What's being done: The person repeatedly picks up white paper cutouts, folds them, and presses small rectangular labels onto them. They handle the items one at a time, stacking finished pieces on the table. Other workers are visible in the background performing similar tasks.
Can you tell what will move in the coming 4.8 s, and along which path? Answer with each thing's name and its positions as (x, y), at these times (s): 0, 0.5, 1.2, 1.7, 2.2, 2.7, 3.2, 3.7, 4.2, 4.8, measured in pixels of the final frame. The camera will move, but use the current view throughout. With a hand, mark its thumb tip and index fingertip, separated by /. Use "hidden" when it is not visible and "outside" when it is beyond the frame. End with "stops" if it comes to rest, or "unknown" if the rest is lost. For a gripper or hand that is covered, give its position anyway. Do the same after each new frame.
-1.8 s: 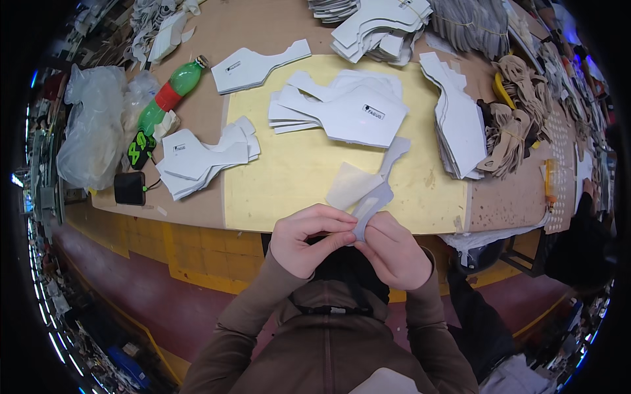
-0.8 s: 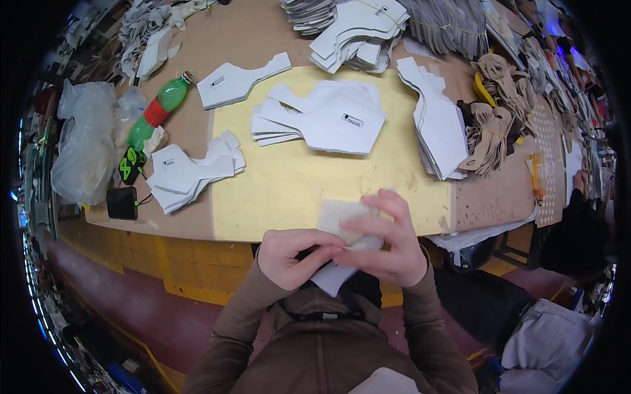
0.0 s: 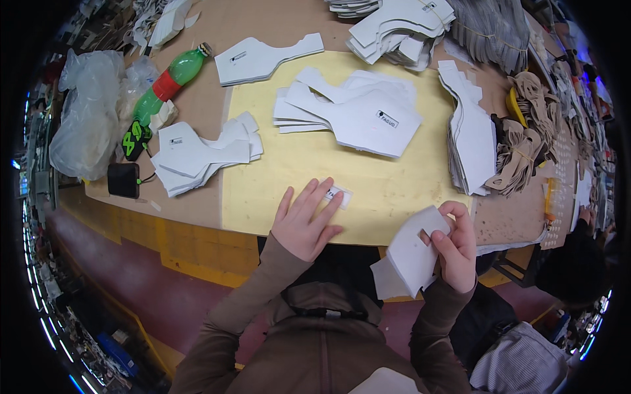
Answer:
white shoe-panel cutout with label window: (414, 250) (393, 233) (403, 251) (341, 211) stops
thin translucent backing sheet: (387, 280) (352, 241) (390, 293) (388, 264) (385, 259) (384, 260) (384, 261) stops
left hand: (338, 231)/(338, 196) (334, 227)/(333, 197) (340, 235)/(337, 200) (319, 206)/(315, 193) (323, 211)/(321, 204) (322, 211)/(321, 202) (322, 212)/(320, 204) (321, 211)/(322, 204) (319, 214)/(326, 205) (318, 215)/(325, 207)
right hand: (433, 236)/(439, 215) (418, 217)/(417, 186) (421, 238)/(421, 207) (369, 215)/(369, 192) (366, 211)/(363, 199) (365, 211)/(362, 199) (365, 213)/(362, 201) (364, 212)/(361, 200) (364, 209)/(360, 198) (371, 223)/(354, 206)

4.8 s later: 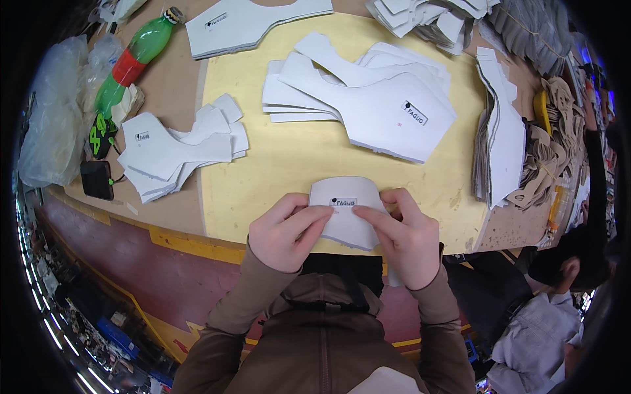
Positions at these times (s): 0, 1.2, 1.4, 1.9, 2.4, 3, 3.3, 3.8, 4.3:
white shoe-panel cutout with label window: (345, 215) (345, 215) (346, 215) (347, 214) (350, 214) (330, 194) (324, 192) (319, 187) (320, 187)
thin translucent backing sheet: (393, 278) (393, 278) (392, 278) (392, 277) (394, 276) (372, 256) (365, 249) (360, 242) (362, 243)
left hand: (318, 218)/(326, 209) (322, 216)/(323, 200) (323, 215)/(324, 199) (317, 223)/(333, 205) (329, 239)/(345, 213) (304, 214)/(321, 193) (289, 204)/(311, 179) (295, 193)/(312, 169) (297, 201)/(315, 168)
right hand: (378, 226)/(361, 209) (375, 219)/(363, 204) (375, 218)/(363, 201) (379, 216)/(367, 197) (373, 214)/(370, 196) (333, 211)/(333, 181) (334, 207)/(329, 175) (330, 202)/(325, 171) (331, 201)/(325, 171)

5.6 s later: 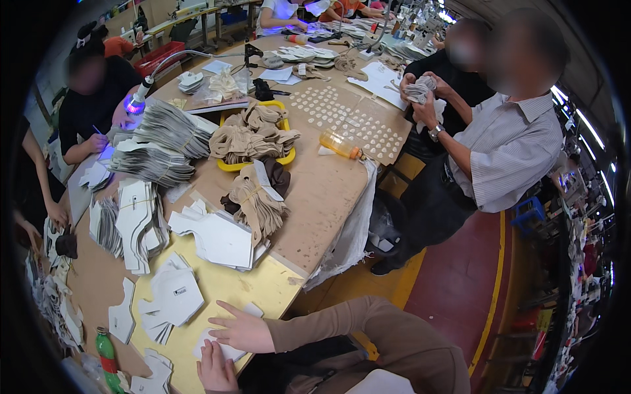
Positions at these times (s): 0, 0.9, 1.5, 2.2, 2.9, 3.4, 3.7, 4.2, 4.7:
left hand: (225, 364)/(212, 344) (227, 369)/(215, 351) (224, 365)/(215, 351) (224, 366)/(215, 352) (222, 365)/(213, 350) (232, 371)/(220, 354) (235, 374)/(225, 359) (239, 373)/(228, 359) (235, 373)/(221, 353)
right hand: (230, 343)/(224, 342) (237, 350)/(225, 343) (238, 351)/(234, 347) (235, 352)/(233, 348) (239, 352)/(234, 349) (243, 359)/(231, 353) (257, 347)/(239, 345) (259, 344)/(241, 343) (245, 345)/(228, 345)

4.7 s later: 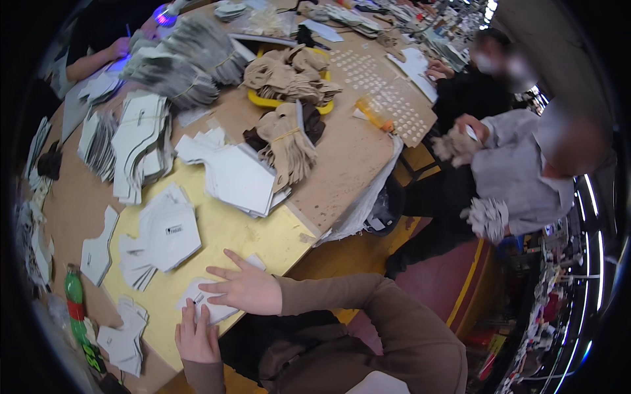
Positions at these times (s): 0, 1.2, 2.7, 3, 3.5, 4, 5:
white shoe-panel cutout with label window: (209, 298) (187, 324) (191, 342) (192, 339) (173, 307) (221, 280) (189, 298)
small FAGUO logo label: (201, 295) (221, 298) (228, 310) (226, 308) (214, 261) (262, 238) (228, 267)
thin translucent backing sheet: hidden hidden hidden hidden hidden (203, 302) (217, 308)
left hand: (214, 331)/(202, 307) (196, 318)/(184, 299) (215, 328)/(215, 314) (213, 326)/(213, 313) (177, 333)/(188, 295) (197, 324)/(190, 299) (195, 317)/(191, 308)
right hand: (231, 301)/(212, 298) (232, 298)/(223, 287) (234, 308)/(230, 304) (234, 305)/(229, 301) (224, 283)/(214, 272) (242, 231)/(219, 233) (226, 294)/(214, 283)

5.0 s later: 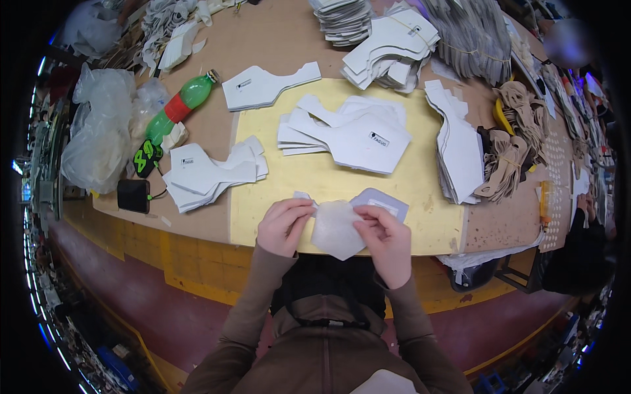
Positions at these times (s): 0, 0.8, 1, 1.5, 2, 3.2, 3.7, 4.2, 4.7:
white shoe-panel cutout with label window: (380, 207) (380, 207) (380, 207) (369, 214) stops
thin translucent backing sheet: (337, 229) (367, 219) (363, 219) (370, 214) (369, 215) (375, 212) stops
left hand: (304, 217)/(309, 207) (330, 227)/(336, 216) (328, 228)/(335, 216) (334, 226)/(337, 216) (342, 223)/(343, 211) (336, 257)/(345, 244) (272, 313)/(274, 303) (280, 316)/(279, 302) (283, 325)/(284, 309)
right hand: (357, 226)/(357, 209) (391, 234)/(389, 217) (369, 238)/(373, 218) (391, 221)/(393, 206) (387, 224)/(391, 207) (414, 257)/(418, 244) (387, 286)/(386, 283) (383, 293)/(383, 289) (382, 324)/(382, 320)

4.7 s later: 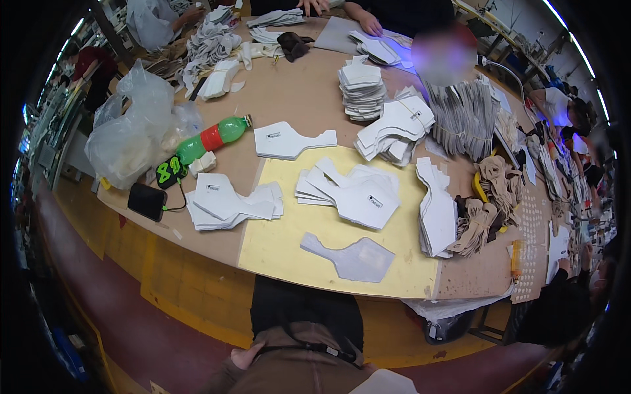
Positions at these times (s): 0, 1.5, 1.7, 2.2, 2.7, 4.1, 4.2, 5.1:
white shoe-panel cutout with label window: (360, 260) (355, 299) (316, 239) (335, 249) (324, 206) (281, 138) stops
small FAGUO logo label: (372, 256) hidden (317, 233) (330, 239) (318, 195) (273, 131) stops
thin translucent backing sheet: (363, 261) (361, 300) hidden hidden hidden hidden hidden hidden
white shoe-panel cutout with logo: (218, 196) (218, 196) (218, 196) (218, 196) (218, 196) (258, 222) (291, 238) (363, 289)
left hand: (261, 355)/(265, 339) (341, 307)/(357, 295) (305, 243)/(311, 234) (318, 249)/(325, 244) (302, 204)/(310, 201) (225, 204)/(216, 189) (255, 215)/(246, 198) (356, 286)/(359, 279)
right hand: (356, 365)/(357, 361) (412, 271)/(407, 263) (400, 270)/(395, 265) (406, 264)/(400, 261) (386, 261)/(382, 258) (374, 267)/(375, 259) (376, 265)/(380, 252) (376, 290)/(376, 282)

